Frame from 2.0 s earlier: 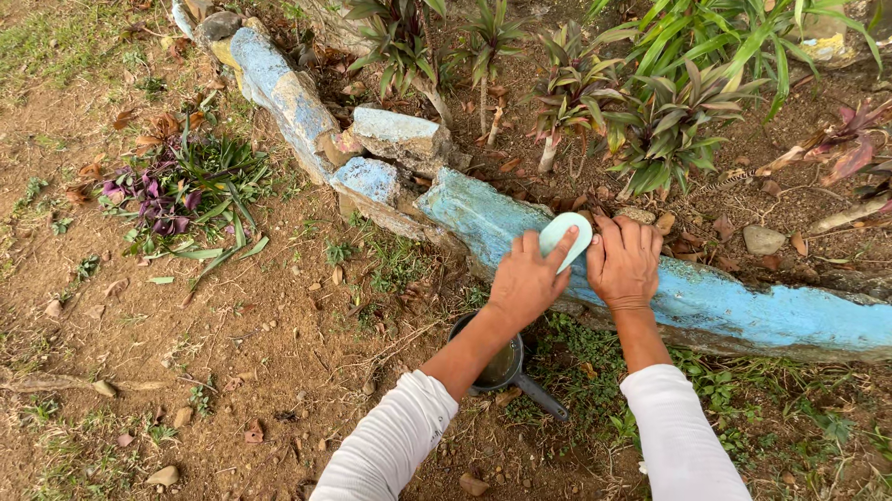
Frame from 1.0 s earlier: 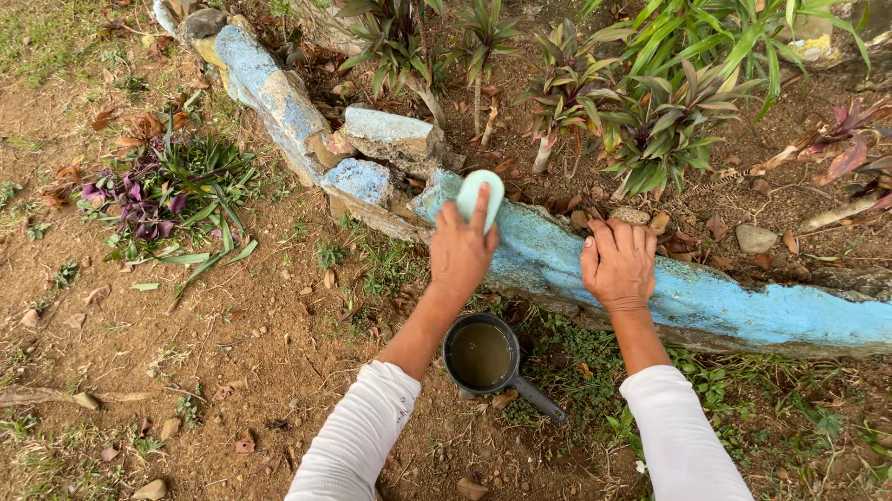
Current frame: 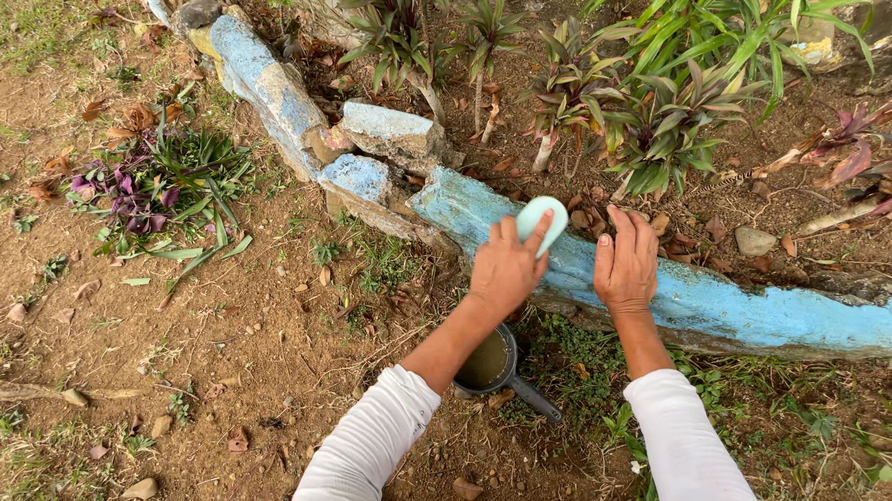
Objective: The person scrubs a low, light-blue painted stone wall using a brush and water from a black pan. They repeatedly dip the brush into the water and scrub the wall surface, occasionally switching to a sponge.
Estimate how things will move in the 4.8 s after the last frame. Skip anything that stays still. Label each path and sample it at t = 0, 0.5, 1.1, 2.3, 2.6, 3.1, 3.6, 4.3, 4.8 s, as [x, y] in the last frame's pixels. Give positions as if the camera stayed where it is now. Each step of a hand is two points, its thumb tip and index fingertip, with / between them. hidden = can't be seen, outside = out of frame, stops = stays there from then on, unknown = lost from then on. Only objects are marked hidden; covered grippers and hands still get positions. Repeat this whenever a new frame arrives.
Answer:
pale mint-green scrub brush: [538, 228] [538, 233] [511, 226] [508, 222] [594, 269] [512, 248] [560, 293] [581, 303] [584, 301]
left hand: [544, 254]/[549, 211] [544, 259]/[545, 212] [526, 252]/[518, 206] [529, 247]/[518, 205] [599, 298]/[603, 250] [499, 270]/[527, 230] [537, 289]/[596, 299] [556, 299]/[616, 306] [558, 308]/[620, 300]
right hand: [606, 238]/[615, 208] [624, 226]/[623, 207] [708, 270]/[733, 257] [699, 270]/[713, 258] [700, 269]/[711, 257] [704, 268]/[713, 256] [704, 271]/[714, 258] [707, 269]/[717, 256] [712, 269]/[718, 258]

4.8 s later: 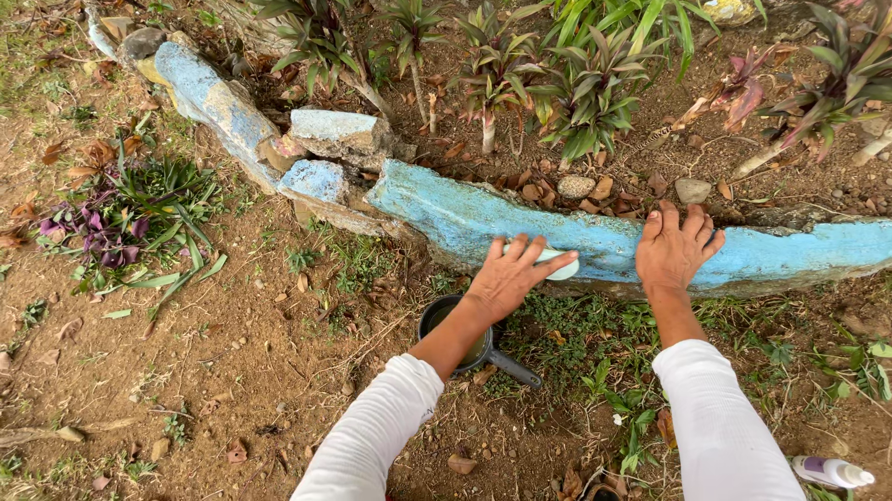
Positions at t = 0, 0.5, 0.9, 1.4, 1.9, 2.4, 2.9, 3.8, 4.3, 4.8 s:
pale mint-green scrub brush: [545, 260] [482, 248] [511, 248] [493, 240] [397, 210] [520, 225] [492, 204] [488, 208] [469, 205] [414, 182]
left hand: [523, 271]/[575, 254] [460, 248]/[510, 241] [486, 251]/[537, 241] [469, 246]/[516, 231] [410, 235]/[402, 188] [523, 248]/[521, 202] [504, 222]/[486, 182] [501, 230]/[492, 185] [485, 225]/[466, 182] [435, 197]/[407, 162]
right hand: [657, 214]/[663, 204] [656, 215]/[663, 205] [656, 212]/[662, 202] [657, 212]/[662, 202] [658, 214]/[661, 205] [659, 213]/[663, 205] [658, 214]/[661, 207] [656, 212]/[661, 207] [652, 211]/[661, 199] [497, 237]/[508, 194]

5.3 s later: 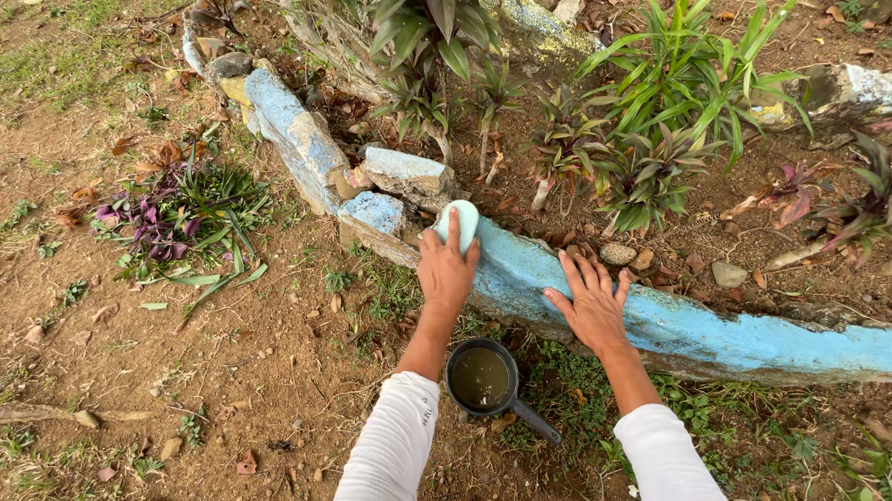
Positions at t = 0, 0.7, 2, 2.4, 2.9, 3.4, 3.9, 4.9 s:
pale mint-green scrub brush: [456, 230] [481, 373] [462, 227] [551, 265] [528, 253] [474, 231] [455, 222] [431, 239]
left hand: [476, 245]/[451, 209] [488, 392]/[473, 363] [477, 254]/[474, 215] [560, 292]/[561, 251] [540, 275]/[537, 237] [490, 252]/[481, 214] [474, 242]/[461, 206] [441, 236]/[423, 229]

